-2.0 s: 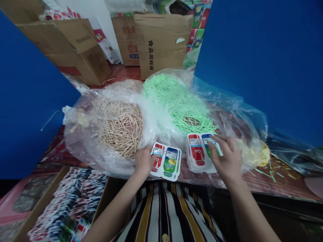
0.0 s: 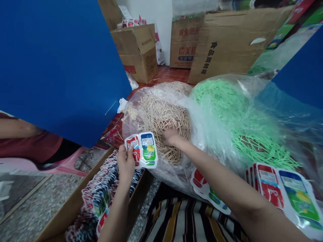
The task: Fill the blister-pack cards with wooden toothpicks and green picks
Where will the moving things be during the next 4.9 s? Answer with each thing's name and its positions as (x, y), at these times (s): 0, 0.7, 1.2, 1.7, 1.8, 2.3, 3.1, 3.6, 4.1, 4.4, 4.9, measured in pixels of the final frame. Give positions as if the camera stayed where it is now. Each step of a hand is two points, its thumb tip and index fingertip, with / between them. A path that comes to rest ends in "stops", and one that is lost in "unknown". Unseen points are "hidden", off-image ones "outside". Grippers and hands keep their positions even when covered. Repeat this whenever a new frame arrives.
red and green twin candy pouch: (141, 150) (147, 150) (154, 154) (167, 160) (171, 160) (176, 160) (177, 154) (178, 157) (179, 156) (184, 159) (199, 165)
bunch of wooden toothpicks: hidden (173, 132) (173, 131) (178, 128) (181, 124) (179, 129) (173, 134) hidden hidden hidden hidden
left hand: (133, 145)/(132, 147) (137, 146)/(136, 146) (144, 147)/(144, 148) (156, 149)/(156, 152) (159, 149)/(159, 152) (168, 148)/(167, 152) (168, 145)/(166, 146) (168, 147)/(166, 147) (169, 146)/(169, 149) (177, 150)/(176, 151) (201, 167)/(197, 162)
right hand: (161, 139)/(163, 136) (170, 133)/(172, 135) (172, 127)/(170, 132) (174, 125)/(175, 125) (177, 122)/(177, 122) (177, 129)/(176, 127) (177, 123)/(170, 125) (184, 119)/(181, 112) (179, 150)/(175, 141) (183, 156)/(179, 149) (202, 158)/(199, 154)

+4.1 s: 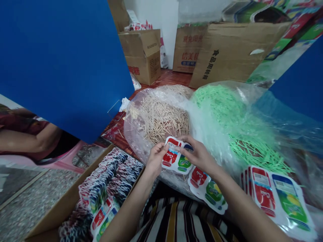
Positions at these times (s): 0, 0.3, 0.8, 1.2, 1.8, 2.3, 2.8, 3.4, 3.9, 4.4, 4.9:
red and green twin candy pouch: (178, 155) (183, 160) (200, 167) (214, 176) (241, 197) (253, 203) (239, 183) (238, 182) (250, 192) stops
left hand: (170, 145)/(169, 148) (176, 149)/(175, 150) (198, 166)/(195, 161) (213, 176)/(206, 170) (238, 198)/(228, 182) (256, 193)/(242, 185) (253, 182)/(233, 170) (249, 178)/(236, 174) (261, 184)/(249, 185) (260, 188)/(247, 184) (256, 186)/(244, 183)
right hand: (178, 149)/(175, 140) (182, 155)/(178, 149) (200, 158)/(198, 154) (214, 166)/(211, 163) (249, 188)/(240, 185) (280, 177)/(269, 182) (254, 145)/(259, 144) (256, 152)/(257, 153) (267, 156)/(264, 155) (276, 150)/(268, 156) (273, 152)/(267, 153)

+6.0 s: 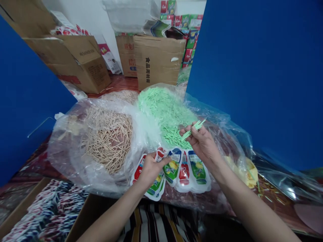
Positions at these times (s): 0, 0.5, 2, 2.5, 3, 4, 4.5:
red and green twin candy pouch: (169, 165) (170, 164) (166, 156) (165, 160) (183, 176) (190, 166) (190, 166)
bunch of green picks: (194, 130) (181, 141) hidden hidden hidden hidden hidden
left hand: (172, 158)/(169, 159) (173, 158)/(171, 155) (166, 152)/(166, 151) (166, 161)/(164, 157) (182, 181)/(178, 173) (142, 170)/(137, 166) (141, 171)/(139, 177)
right hand: (192, 128)/(194, 126) (181, 141)/(179, 139) (168, 159)/(170, 142) (173, 163)/(173, 157) (193, 178)/(196, 156) (201, 165)/(199, 159) (154, 172)/(151, 163)

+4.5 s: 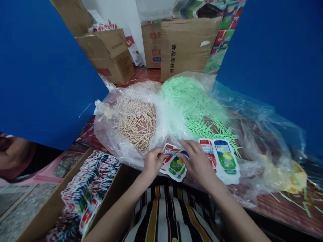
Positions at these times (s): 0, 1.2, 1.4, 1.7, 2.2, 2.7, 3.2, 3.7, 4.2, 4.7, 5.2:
red and green twin candy pouch: (173, 162) (127, 159) (128, 158) (122, 156) (109, 151) (113, 152) (114, 150) (114, 153) (116, 155) (117, 152) (116, 151)
left hand: (166, 154)/(164, 158) (136, 152)/(139, 155) (132, 153)/(134, 157) (126, 152)/(128, 155) (114, 147)/(117, 151) (117, 148)/(120, 152) (118, 147)/(121, 150) (119, 149)/(122, 152) stops
right hand: (181, 154)/(179, 146) (135, 147)/(137, 150) (136, 128)/(138, 133) (147, 121)/(154, 121) (145, 128)/(149, 126) (139, 129)/(143, 129) (141, 126)/(145, 128) (143, 119)/(146, 123) (142, 130)/(144, 130) (143, 123)/(144, 124) (137, 124)/(140, 126)

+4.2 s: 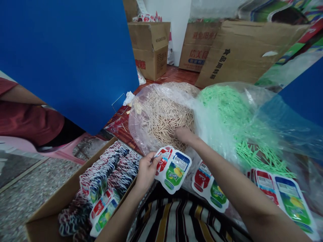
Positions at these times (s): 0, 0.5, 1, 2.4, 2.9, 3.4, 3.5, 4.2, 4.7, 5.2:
red and green twin candy pouch: (172, 168) (171, 166) (172, 165) (179, 160) (179, 164) (164, 160) (165, 160) (168, 160) (168, 161) (171, 162)
bunch of wooden toothpicks: hidden (182, 130) (178, 134) (179, 131) (179, 140) (162, 136) (162, 136) (165, 137) (166, 138) (169, 139)
left hand: (161, 156)/(161, 160) (162, 153)/(162, 157) (162, 154)/(162, 157) (170, 148)/(170, 151) (169, 152)/(169, 154) (155, 150)/(156, 150) (155, 150)/(156, 150) (159, 150)/(159, 152) (160, 151)/(159, 152) (161, 152)/(161, 154)
right hand: (175, 135)/(176, 136) (180, 129)/(180, 130) (176, 129)/(176, 131) (177, 134)/(174, 132) (187, 123)/(179, 126) (177, 131)/(179, 133) (177, 130)/(179, 131) (181, 134)/(180, 132) (181, 135)/(178, 136) (184, 125)/(182, 127)

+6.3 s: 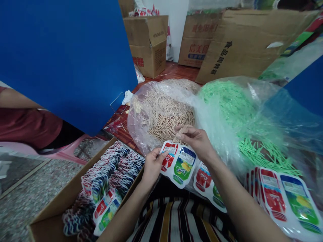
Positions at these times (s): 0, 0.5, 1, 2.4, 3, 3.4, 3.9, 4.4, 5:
red and green twin candy pouch: (178, 163) (177, 161) (176, 161) (177, 153) (179, 155) (172, 161) (170, 156) (168, 159) (178, 163)
left hand: (168, 152)/(168, 154) (168, 152)/(169, 153) (168, 153)/(170, 152) (167, 159)/(172, 156) (168, 163)/(173, 157) (167, 165)/(170, 166) (170, 157)/(170, 154) (167, 156)/(167, 156) (181, 157)/(176, 155)
right hand: (176, 136)/(178, 138) (175, 144)/(167, 134) (175, 154)/(171, 144) (187, 166)/(177, 162) (185, 168)/(176, 164) (175, 167)/(174, 164) (173, 151)/(177, 156) (177, 150)/(176, 152) (186, 153)/(189, 158)

